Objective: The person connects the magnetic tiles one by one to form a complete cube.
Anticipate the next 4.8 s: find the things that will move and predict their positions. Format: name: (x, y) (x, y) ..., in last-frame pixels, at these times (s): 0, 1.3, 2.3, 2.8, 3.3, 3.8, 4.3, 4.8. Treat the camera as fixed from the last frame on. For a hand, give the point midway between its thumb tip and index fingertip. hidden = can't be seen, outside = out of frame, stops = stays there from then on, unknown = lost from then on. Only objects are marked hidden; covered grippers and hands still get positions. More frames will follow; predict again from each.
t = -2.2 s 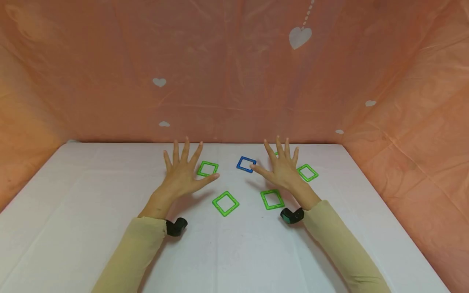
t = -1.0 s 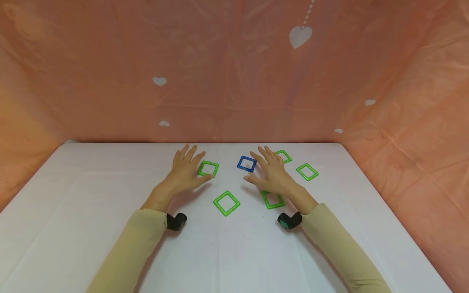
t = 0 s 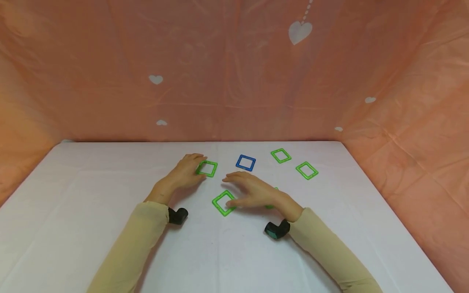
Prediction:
green square magnetic tile: (207, 168) (212, 174) (220, 179) (223, 182) (223, 182) (224, 182) stops
green square magnetic tile: (225, 203) (231, 202) (237, 183) (240, 180) (239, 179) (239, 177) stops
left hand: (203, 167) (205, 174) (213, 180) (216, 182) (216, 182) (217, 183) (217, 183) (220, 185)
right hand: (222, 194) (224, 204) (234, 181) (237, 178) (238, 176) (238, 175) (238, 173) (242, 169)

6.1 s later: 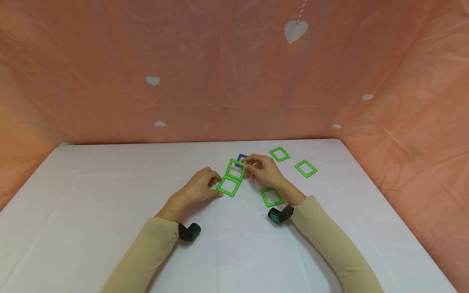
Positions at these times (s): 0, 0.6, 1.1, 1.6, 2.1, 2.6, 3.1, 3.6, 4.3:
green square magnetic tile: (272, 197) (272, 197) (272, 197) (272, 197) (272, 197) (272, 197) (271, 196) (270, 195) (261, 187)
left hand: (218, 188) (219, 185) (222, 176) stops
right hand: (239, 165) (235, 166) (233, 167) (235, 169) (247, 178) (255, 188) (260, 198) (260, 198) (252, 184)

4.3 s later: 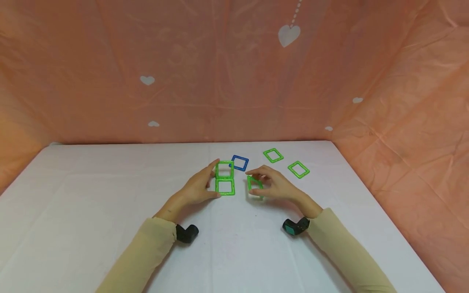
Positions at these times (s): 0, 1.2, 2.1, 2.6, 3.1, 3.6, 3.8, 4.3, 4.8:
green square magnetic tile: (255, 187) (241, 181) (238, 181) (238, 180) stops
right hand: (246, 184) (240, 175) stops

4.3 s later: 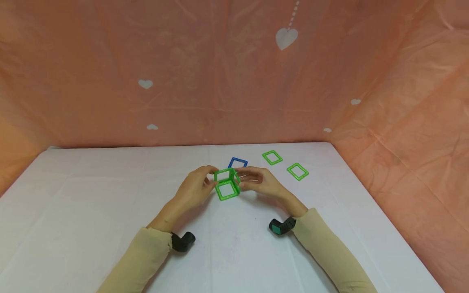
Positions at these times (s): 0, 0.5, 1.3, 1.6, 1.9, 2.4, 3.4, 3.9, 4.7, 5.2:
green square magnetic tile: (235, 180) (236, 179) (236, 178) (235, 178) (234, 177) (232, 176) (229, 173) stops
blue and brown square magnetic tile: (237, 164) (237, 164) (237, 164) (237, 164) (237, 164) (237, 164) (237, 164) (237, 164) (243, 168) (250, 173)
right hand: (235, 178) (237, 178) (239, 177) (238, 176) (238, 175) (237, 173) (234, 170) (239, 166) (240, 169) (246, 175)

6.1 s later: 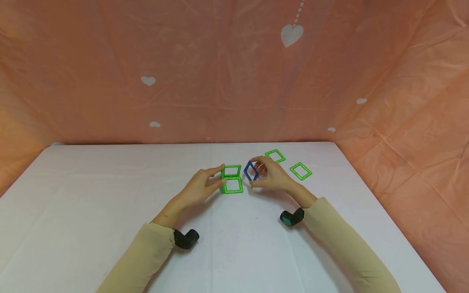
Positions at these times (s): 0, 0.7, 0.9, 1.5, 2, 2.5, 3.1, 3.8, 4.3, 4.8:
green square magnetic tile: (223, 178) (223, 178) (223, 179) (223, 179) (223, 180) (223, 179) (223, 180) (228, 187) stops
blue and brown square magnetic tile: (251, 172) (249, 175) (249, 176) (245, 179) (243, 178) (242, 177) (243, 176) (241, 174) (238, 173) (237, 172)

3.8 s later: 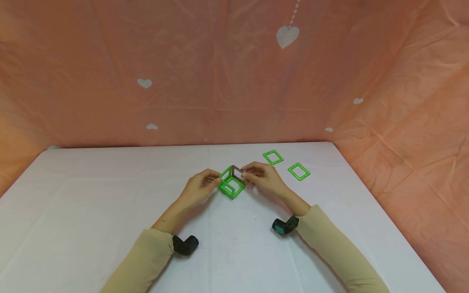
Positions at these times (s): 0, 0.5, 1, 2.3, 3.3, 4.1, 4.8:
blue and brown square magnetic tile: (239, 175) (236, 174) (235, 173) (230, 172) stops
right hand: (239, 173) (238, 173) (237, 174) (233, 174) (234, 173) (251, 160) (263, 154)

